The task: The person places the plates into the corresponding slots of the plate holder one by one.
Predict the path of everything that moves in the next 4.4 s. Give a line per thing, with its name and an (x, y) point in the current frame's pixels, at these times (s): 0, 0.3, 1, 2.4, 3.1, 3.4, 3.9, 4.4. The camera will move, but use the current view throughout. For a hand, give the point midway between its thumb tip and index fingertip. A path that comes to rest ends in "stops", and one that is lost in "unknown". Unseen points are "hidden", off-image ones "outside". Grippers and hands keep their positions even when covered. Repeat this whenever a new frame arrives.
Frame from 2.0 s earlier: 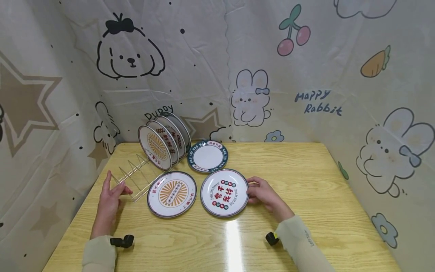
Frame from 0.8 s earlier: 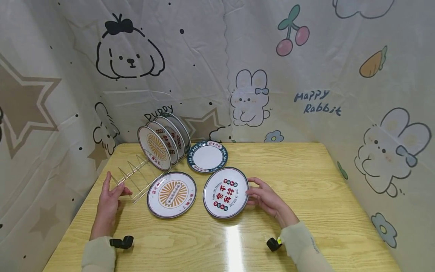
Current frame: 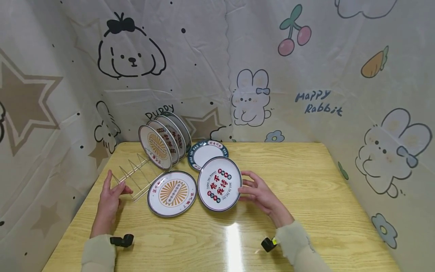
white plate with red characters: (220, 184) (213, 180) (195, 178) (168, 172) (163, 165) (160, 163) (158, 160) (156, 158)
right hand: (237, 179) (231, 178) (211, 180) (179, 173) (175, 169) (171, 167) (171, 163) (169, 162)

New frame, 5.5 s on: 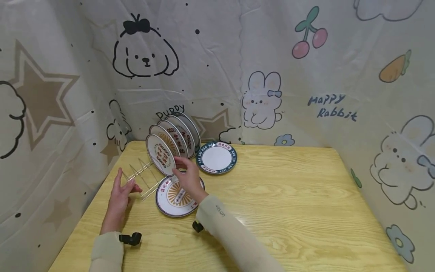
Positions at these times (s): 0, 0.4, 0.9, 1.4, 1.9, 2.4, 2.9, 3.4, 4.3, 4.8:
white plate with teal rim: (217, 158) (217, 158) (217, 158) (217, 158) (217, 158) (217, 158) (217, 158) (217, 158) (221, 164) (225, 166)
right hand: (174, 162) (173, 162) (174, 164) (177, 163) (205, 154) (230, 149) (235, 154) (234, 159) (239, 161) (241, 164)

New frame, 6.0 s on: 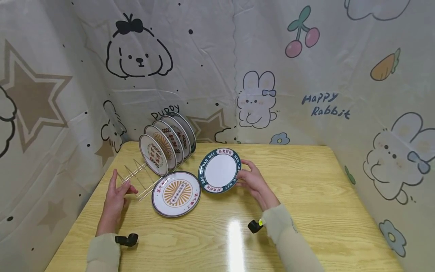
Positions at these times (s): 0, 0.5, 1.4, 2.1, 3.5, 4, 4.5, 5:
white plate with teal rim: (220, 170) (215, 171) (210, 171) (199, 172) (173, 178) (166, 174) (161, 169) (157, 168)
right hand: (237, 167) (233, 167) (228, 168) (218, 172) (188, 179) (180, 175) (173, 173) (170, 170)

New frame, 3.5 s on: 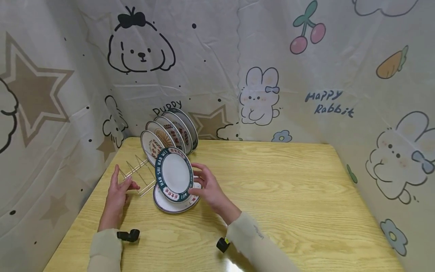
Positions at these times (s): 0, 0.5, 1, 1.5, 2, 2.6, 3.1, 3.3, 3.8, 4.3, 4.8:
white plate with teal rim: (175, 175) (168, 171) (162, 166) (159, 165) (158, 163) (155, 160) (152, 159) (151, 159) (147, 158) stops
right hand: (190, 176) (182, 172) (175, 169) (172, 166) (171, 165) (170, 163) (165, 163) (164, 163) (163, 163) (164, 162) (189, 157)

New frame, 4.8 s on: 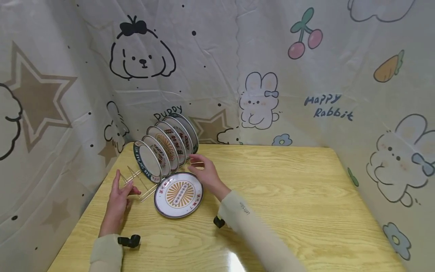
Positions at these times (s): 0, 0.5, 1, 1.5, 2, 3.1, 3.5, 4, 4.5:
white plate with red characters: (157, 153) (157, 153) (157, 153) (157, 153) (157, 153) (189, 157) (194, 156) stops
white plate with teal rim: (148, 162) (148, 162) (148, 162) (148, 162) (148, 162) (179, 166) (184, 166) (182, 158) (182, 158)
white plate with orange sunburst: (179, 195) (179, 195) (179, 195) (179, 195) (185, 196) (220, 200) (224, 197) (219, 193) (213, 191)
gold wire plate rack: (143, 179) (143, 179) (143, 179) (143, 179) (143, 179) (173, 184) (178, 184) (178, 184) (173, 186)
left hand: (126, 174) (127, 174) (127, 173) (126, 173) (128, 174) (158, 178) (163, 179) stops
right hand: (190, 161) (207, 168) (203, 177) (201, 183) (206, 186) (239, 192) (243, 191) (237, 192) (232, 191)

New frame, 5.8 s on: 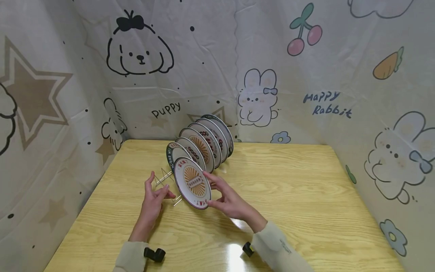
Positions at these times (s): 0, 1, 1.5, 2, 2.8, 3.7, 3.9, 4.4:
white plate with orange sunburst: (192, 183) (183, 177) (180, 174) (177, 172) (174, 172) stops
right hand: (205, 186) (196, 180) (193, 179) (192, 177) (188, 177) (188, 178) (189, 179) (194, 180)

